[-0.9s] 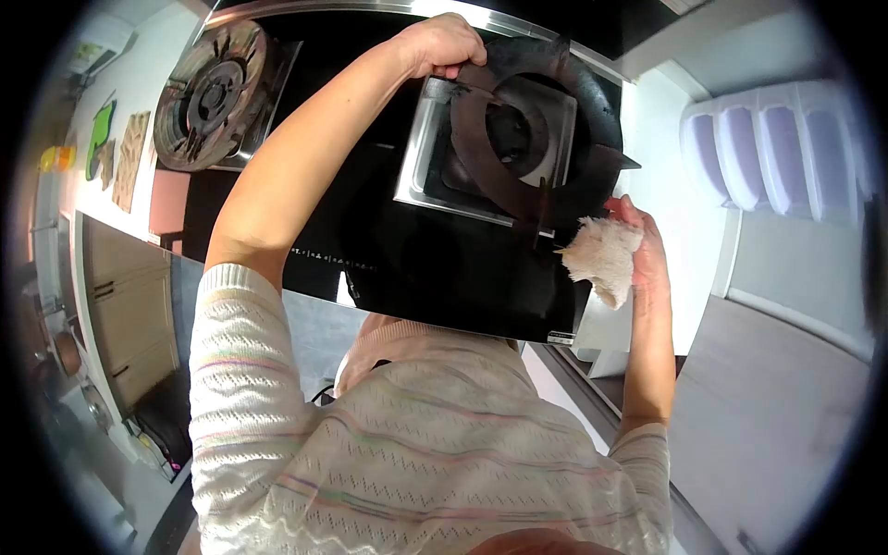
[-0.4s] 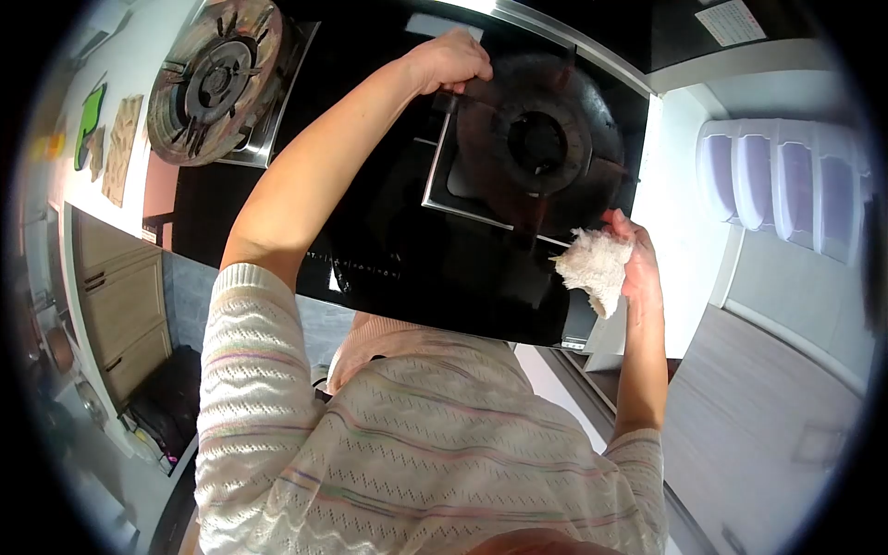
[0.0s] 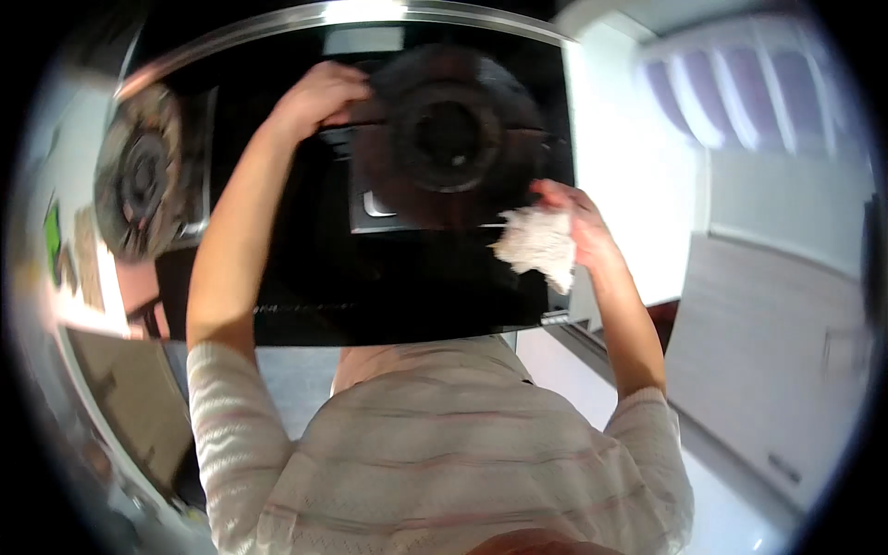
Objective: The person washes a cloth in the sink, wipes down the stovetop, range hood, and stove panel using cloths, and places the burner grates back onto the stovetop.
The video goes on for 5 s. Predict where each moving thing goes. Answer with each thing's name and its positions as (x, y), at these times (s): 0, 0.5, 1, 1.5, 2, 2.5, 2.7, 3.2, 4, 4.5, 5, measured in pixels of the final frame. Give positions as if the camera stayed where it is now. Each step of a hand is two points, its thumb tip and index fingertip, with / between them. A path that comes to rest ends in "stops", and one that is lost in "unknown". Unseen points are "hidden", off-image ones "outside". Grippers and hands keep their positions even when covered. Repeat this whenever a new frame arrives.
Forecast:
crumpled white cloth: (538, 244) (626, 105) (624, 329) (666, 214) (679, 256) (628, 136) (586, 195) (544, 234) (459, 309) (463, 303) (558, 166)
left hand: (370, 91)/(372, 97) (275, 170)/(276, 162) (476, 257)/(470, 239) (505, 286)/(500, 271) (548, 292)/(545, 278) (503, 310)/(501, 298) (481, 321)/(479, 306) (436, 363)/(431, 352) (338, 443)/(339, 434) (350, 445)/(352, 435) (388, 410)/(389, 402)
right hand: (550, 184)/(531, 189) (628, 102)/(622, 90) (626, 327)/(625, 323) (644, 191)/(643, 187) (697, 243)/(693, 227) (611, 141)/(620, 119) (591, 214)/(590, 184) (572, 59)/(587, 36) (455, 334)/(458, 317) (461, 298)/(456, 282) (562, 159)/(556, 148)

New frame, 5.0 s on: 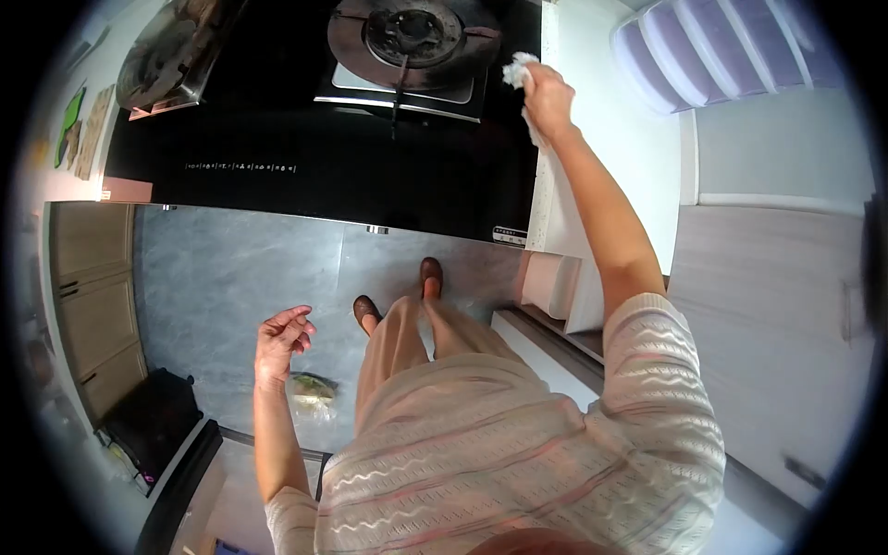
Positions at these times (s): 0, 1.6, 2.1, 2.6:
crumpled white cloth: (524, 86) (515, 203) (169, 212) (185, 207)
left hand: (302, 316)/(307, 311) (290, 325)/(296, 315) (233, 395)/(235, 385) (215, 380)/(219, 371)
right hand: (528, 78)/(522, 68) (516, 229)/(520, 202) (179, 224)/(167, 214) (208, 225)/(177, 214)

